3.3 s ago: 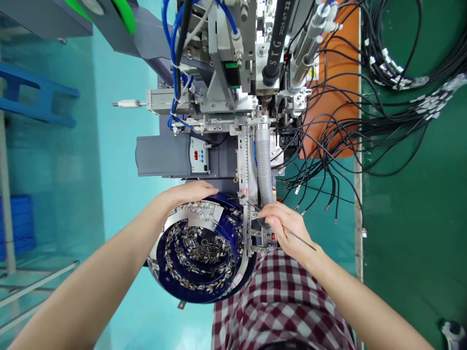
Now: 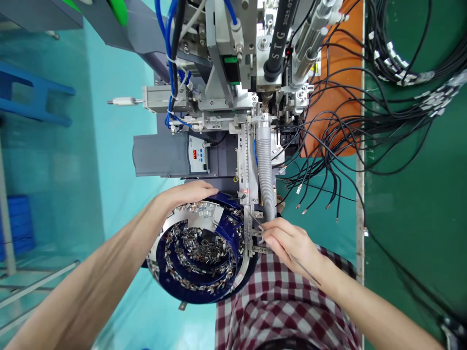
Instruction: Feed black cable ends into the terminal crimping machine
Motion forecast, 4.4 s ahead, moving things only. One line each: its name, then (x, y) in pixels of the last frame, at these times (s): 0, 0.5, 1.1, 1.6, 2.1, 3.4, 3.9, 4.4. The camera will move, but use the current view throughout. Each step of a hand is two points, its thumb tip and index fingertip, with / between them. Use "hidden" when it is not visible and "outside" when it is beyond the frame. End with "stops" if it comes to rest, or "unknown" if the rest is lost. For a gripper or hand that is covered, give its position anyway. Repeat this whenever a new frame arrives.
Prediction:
thin metal pick rod: (285, 250) (277, 238) (277, 236) (276, 240) (274, 239) (272, 236) (275, 231) (292, 235)
right hand: (268, 238)/(262, 240) (265, 231)/(261, 233) (263, 232)/(260, 232) (260, 232)/(261, 233) (260, 235)/(260, 234) (257, 232)/(263, 235) (259, 223)/(261, 226) (272, 223)/(267, 226)

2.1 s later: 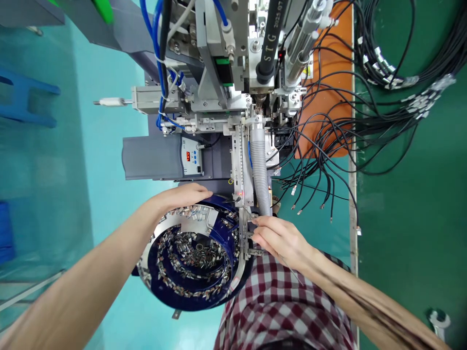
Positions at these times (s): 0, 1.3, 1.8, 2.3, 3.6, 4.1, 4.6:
thin metal pick rod: (270, 242) (268, 239) (271, 233) (287, 237) (267, 259) (262, 265) (262, 265)
right hand: (256, 238)/(255, 237) (252, 235)/(258, 238) (254, 226)/(257, 229) (267, 226)/(262, 229) (252, 268)/(253, 249) (245, 278)/(246, 257) (245, 276)/(245, 257)

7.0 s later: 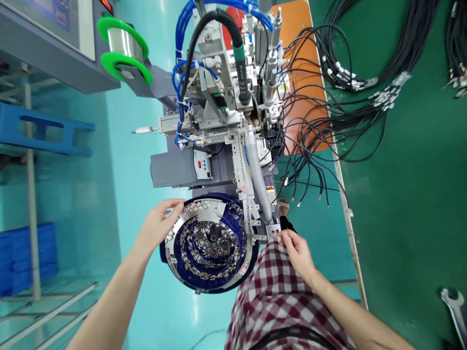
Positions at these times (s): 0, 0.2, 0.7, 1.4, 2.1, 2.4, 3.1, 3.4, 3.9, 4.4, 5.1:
thin metal pick rod: hidden hidden hidden hidden (272, 214) (268, 213) (266, 225) (259, 217) (257, 203) (265, 201) (264, 203)
right hand: (284, 233)/(278, 238) (285, 233)/(279, 238) (283, 236)/(278, 241) (286, 235)/(279, 239) (260, 211)/(254, 211) (258, 210)/(253, 213) (251, 223)/(249, 219) (252, 230)/(254, 223) (246, 209)/(252, 214) (254, 204)/(249, 208) (256, 203)/(251, 208)

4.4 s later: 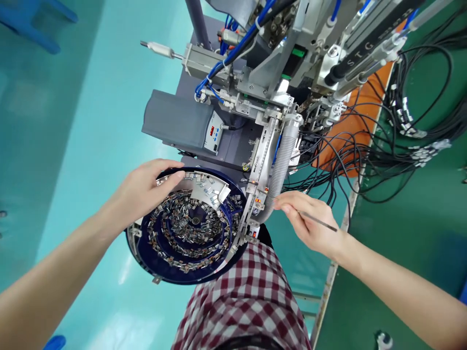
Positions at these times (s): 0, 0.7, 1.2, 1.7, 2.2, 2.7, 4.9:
thin metal pick rod: (298, 211) (293, 213) (295, 218) (294, 212) (305, 218) (277, 226) (284, 237)
left hand: (183, 173)/(185, 167) (183, 173)/(185, 167) (211, 165)/(206, 172) (211, 167)/(206, 171) (211, 172)/(206, 168) (234, 174)/(226, 177) (234, 169)/(225, 176)
right hand: (281, 209)/(272, 211) (282, 209)/(273, 212) (285, 214)/(275, 218) (285, 209)/(276, 213) (295, 212)/(289, 231) (277, 223)/(269, 240) (273, 229)/(266, 227)

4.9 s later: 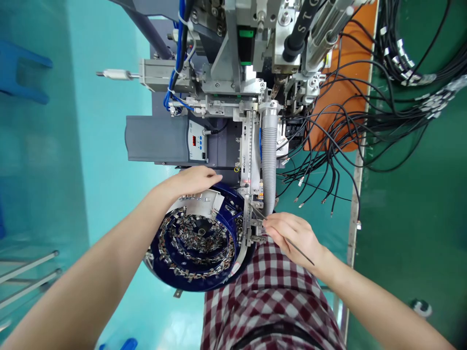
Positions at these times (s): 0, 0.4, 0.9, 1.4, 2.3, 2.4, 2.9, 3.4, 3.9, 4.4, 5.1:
thin metal pick rod: (282, 235) (284, 230) hidden hidden (356, 270) (331, 253) (285, 238) (283, 235) hidden hidden hidden
left hand: (222, 175)/(217, 182) (215, 193)/(220, 191) (235, 244)/(244, 239) (228, 256)/(238, 251) (218, 239)/(224, 231) (218, 240)/(225, 232) (214, 243)/(220, 235) (224, 242)/(229, 233) (228, 245)/(236, 237) (230, 252)/(245, 246) (238, 248)/(254, 241)
right hand: (269, 230)/(263, 229) (267, 223)/(263, 224) (299, 236)/(293, 240) (268, 225)/(271, 224) (359, 272)/(325, 260) (334, 257)/(310, 248) (273, 233)/(267, 233) (270, 233)/(265, 232) (307, 242)/(300, 246) (269, 228)/(270, 226) (275, 194)/(276, 194)

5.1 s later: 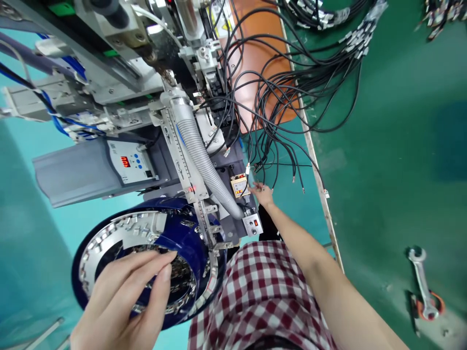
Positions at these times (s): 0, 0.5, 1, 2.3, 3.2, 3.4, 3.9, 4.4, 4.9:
thin metal pick rod: hidden hidden hidden (254, 236) (212, 211) (222, 216) (231, 221) (227, 227) (209, 221)
right hand: (252, 186)/(254, 185) (245, 181)/(247, 180) (255, 195)/(256, 201) (247, 233)/(233, 238) (196, 212)/(203, 221) (206, 219)/(202, 224) (215, 223)/(209, 224) (209, 226)/(205, 231) (189, 240)/(206, 234)

